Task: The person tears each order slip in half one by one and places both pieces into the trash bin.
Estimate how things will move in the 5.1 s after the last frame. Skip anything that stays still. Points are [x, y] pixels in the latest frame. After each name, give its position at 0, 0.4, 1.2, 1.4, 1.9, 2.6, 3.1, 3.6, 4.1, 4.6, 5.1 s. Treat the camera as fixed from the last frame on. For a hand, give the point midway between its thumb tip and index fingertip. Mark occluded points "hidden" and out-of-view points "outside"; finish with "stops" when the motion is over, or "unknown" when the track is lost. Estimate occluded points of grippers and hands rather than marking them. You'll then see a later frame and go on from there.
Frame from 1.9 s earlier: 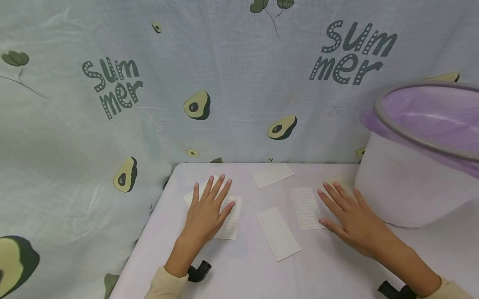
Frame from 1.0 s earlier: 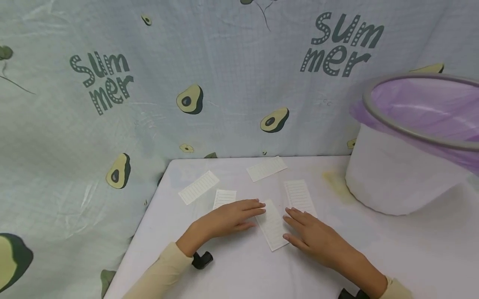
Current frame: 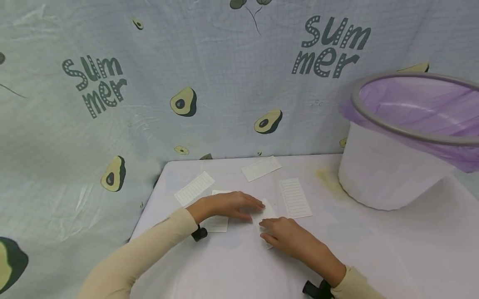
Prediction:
white paper order slip: [263, 218] [263, 218] [262, 220] [262, 219] [266, 218] [263, 224] [262, 221] [265, 216] [267, 223] [271, 206] [276, 207]
left hand: [255, 216] [256, 219] [254, 221] [254, 222] [254, 222] [256, 221] [259, 218] [261, 214] [264, 212] [269, 206] [273, 197]
right hand: [258, 230] [260, 232] [262, 237] [262, 237] [264, 240] [265, 229] [266, 219] [269, 216] [268, 214] [270, 207] [277, 200]

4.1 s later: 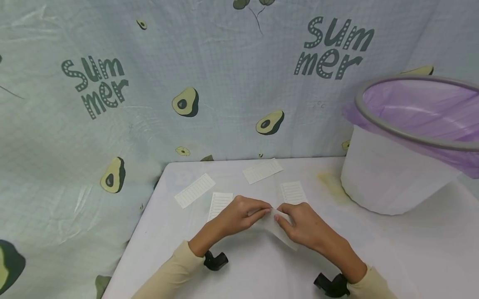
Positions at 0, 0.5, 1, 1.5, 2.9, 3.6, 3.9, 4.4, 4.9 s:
white paper order slip: [274, 224] [278, 208] [281, 207] [282, 205] [300, 187] [307, 183] [310, 180] [314, 179] [318, 177]
left hand: [267, 213] [273, 207] [277, 198] [278, 194] [290, 177] [296, 169] [301, 168] [308, 169] [313, 163]
right hand: [271, 216] [274, 208] [280, 201] [282, 195] [298, 178] [307, 171] [311, 169] [317, 170] [319, 163]

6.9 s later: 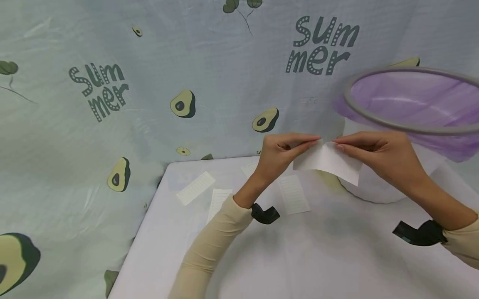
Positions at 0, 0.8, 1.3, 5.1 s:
white paper order slip: [327, 159] [346, 142] [359, 119] [430, 71]
left hand: [312, 143] [329, 125] [339, 105] [385, 60]
right hand: [336, 148] [356, 129] [367, 100] [425, 56]

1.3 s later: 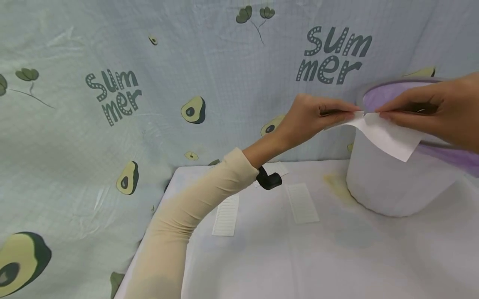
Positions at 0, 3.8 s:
white paper order slip: [372, 129] [445, 82]
left hand: [352, 114] [398, 69]
right hand: [381, 110] [441, 66]

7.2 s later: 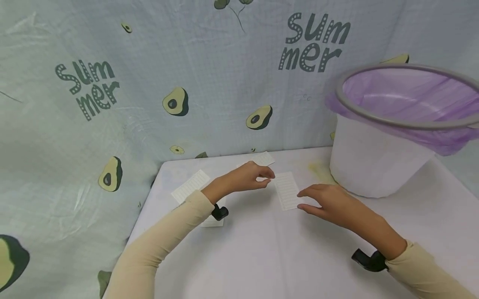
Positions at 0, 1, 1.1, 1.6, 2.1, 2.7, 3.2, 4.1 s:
left hand: [268, 180] [275, 185] [276, 186] [276, 186] [276, 187] [276, 190] [273, 194] [274, 203]
right hand: [296, 203] [279, 199] [279, 197] [280, 199] [282, 200] stops

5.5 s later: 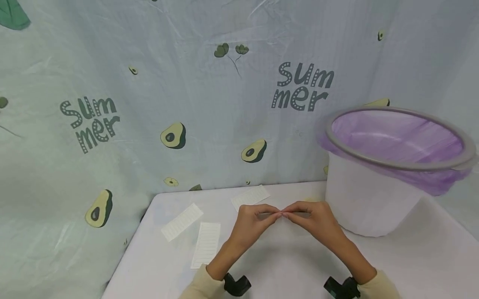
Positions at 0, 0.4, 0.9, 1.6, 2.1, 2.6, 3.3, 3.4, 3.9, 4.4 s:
white paper order slip: [282, 218] [283, 216] [285, 214] [284, 205] [287, 201] [291, 196] [296, 195] [298, 195] [303, 191] [309, 189]
left hand: [279, 214] [278, 207] [279, 202] [277, 189] [280, 185] [284, 182] [289, 182] [290, 181] [292, 175] [297, 171]
right hand: [280, 214] [282, 206] [283, 202] [283, 189] [287, 184] [294, 184] [303, 184] [305, 185] [315, 180] [321, 176]

